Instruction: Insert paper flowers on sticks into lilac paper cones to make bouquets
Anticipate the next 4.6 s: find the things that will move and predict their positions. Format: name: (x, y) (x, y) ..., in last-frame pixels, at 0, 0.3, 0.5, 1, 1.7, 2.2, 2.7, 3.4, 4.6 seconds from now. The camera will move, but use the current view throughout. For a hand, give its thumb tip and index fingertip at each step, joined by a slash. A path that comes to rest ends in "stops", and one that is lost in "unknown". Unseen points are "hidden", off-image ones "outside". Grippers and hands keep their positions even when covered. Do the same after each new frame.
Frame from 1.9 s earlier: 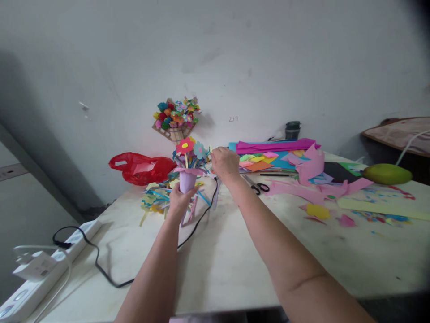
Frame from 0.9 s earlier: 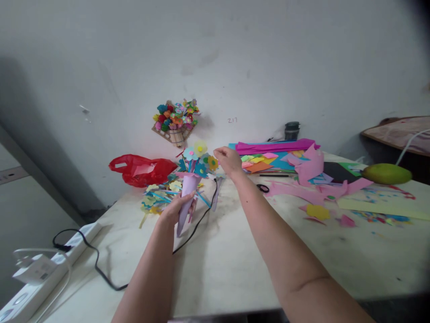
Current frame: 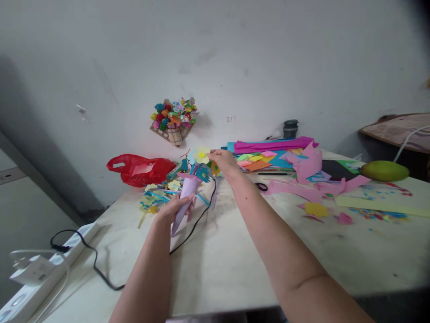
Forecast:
lilac paper cone bouquet of paper flowers: (191, 179) (190, 178) (188, 177) (186, 176) (181, 174) (172, 172) (167, 170) (162, 172) (157, 175)
left hand: (194, 197)/(191, 200) (195, 195)/(190, 197) (193, 193)/(189, 194) (192, 193)/(188, 194) (190, 189)/(183, 186) (185, 185)/(175, 183) (180, 183)/(168, 181) (176, 183)/(163, 178) (174, 182)/(164, 178)

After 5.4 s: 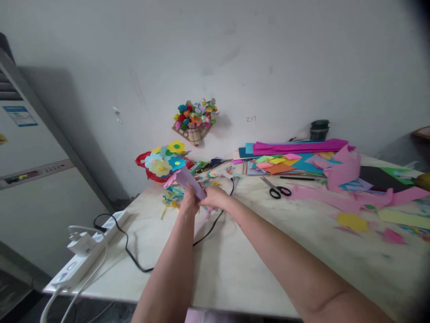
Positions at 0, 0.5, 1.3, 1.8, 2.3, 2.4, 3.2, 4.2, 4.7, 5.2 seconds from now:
lilac paper cone bouquet of paper flowers: (179, 174) (181, 175) (192, 168) (197, 166) (188, 168) (187, 168) (194, 166) (187, 167) stops
left hand: (189, 184)/(199, 179) (200, 178)/(194, 176) (194, 182)/(194, 178) (189, 182)/(188, 180) (201, 178)/(196, 177) (201, 178)/(194, 177) (205, 182)/(193, 172) (201, 177)/(191, 176) (200, 177)/(189, 176) (202, 182)/(189, 177)
right hand: (200, 205)/(200, 195) (207, 198)/(206, 192) (209, 192)/(211, 186) (215, 189)/(218, 183) (212, 200)/(208, 199) (216, 187)/(212, 188) (209, 154)/(214, 169) (199, 167)/(207, 175) (208, 170)/(208, 154) (213, 162)/(211, 148)

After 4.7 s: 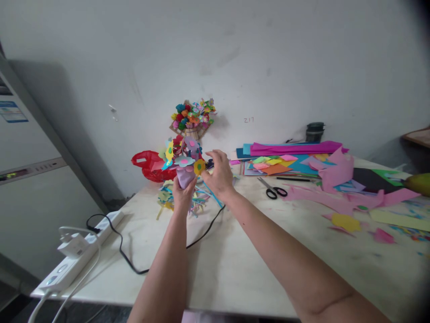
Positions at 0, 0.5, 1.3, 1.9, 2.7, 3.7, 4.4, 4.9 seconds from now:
lilac paper cone bouquet of paper flowers: (185, 168) (186, 168) (198, 171) (190, 173) (187, 174) (183, 173) (181, 172) (186, 176)
left hand: (197, 177)/(186, 176) (199, 182)/(186, 177) (205, 191)/(199, 180) (193, 191)/(196, 187) (185, 188)/(197, 187) (181, 186)/(195, 191) (175, 181)/(194, 177) (174, 183)/(197, 193)
right hand: (205, 170)/(206, 154) (210, 162)/(208, 148) (217, 152)/(218, 153) (218, 156)/(217, 157) (202, 168)/(198, 157) (201, 177)/(194, 171) (208, 175)/(204, 165) (193, 188)/(194, 192)

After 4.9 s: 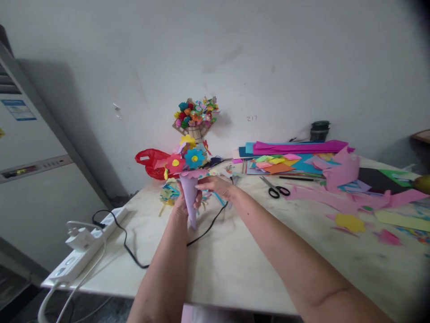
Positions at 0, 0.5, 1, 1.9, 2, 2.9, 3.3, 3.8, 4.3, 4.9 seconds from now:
lilac paper cone bouquet of paper flowers: (188, 174) (199, 173) (198, 172) (199, 173) (199, 173) (197, 174) (197, 174) (196, 175) (195, 175) (192, 174)
left hand: (177, 180)/(199, 191) (191, 181)/(203, 182) (202, 186)/(198, 184) (204, 188)/(201, 187) (204, 188)/(201, 187) (202, 188)/(199, 187) (202, 190)/(198, 187) (201, 189)/(197, 187) (199, 188)/(196, 186) (197, 186)/(193, 185)

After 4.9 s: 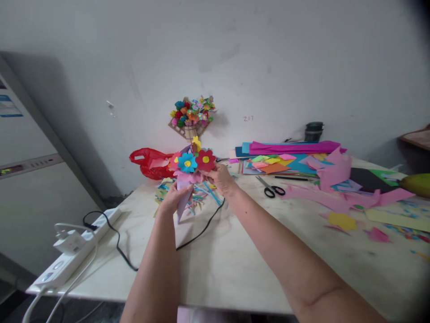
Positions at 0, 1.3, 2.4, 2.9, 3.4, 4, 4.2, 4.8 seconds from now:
right hand: (199, 170)/(205, 175) (209, 157)/(206, 168) (197, 179)/(207, 179) (197, 175)/(203, 177) (204, 162)/(203, 170) (196, 176)/(198, 178) (194, 174)/(196, 175) (195, 173)/(196, 174)

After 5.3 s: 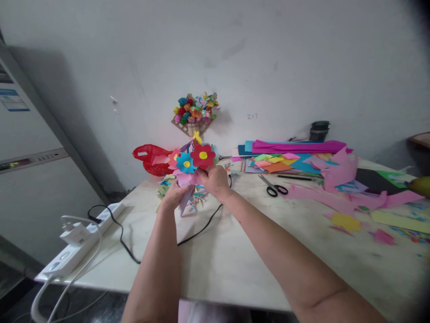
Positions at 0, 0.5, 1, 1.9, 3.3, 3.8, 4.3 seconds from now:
lilac paper cone bouquet of paper flowers: (189, 174) (189, 174) (186, 172) (189, 169) hidden hidden (156, 171)
left hand: (190, 186)/(191, 184) (191, 186)/(190, 182) (187, 180)/(186, 179) (185, 175)/(188, 177) unknown
right hand: (197, 170)/(198, 174) (197, 170)/(197, 174) (197, 172)/(195, 171) (191, 182)/(195, 179) (179, 190)/(176, 188) (189, 191)/(187, 191) (198, 188)/(195, 185)

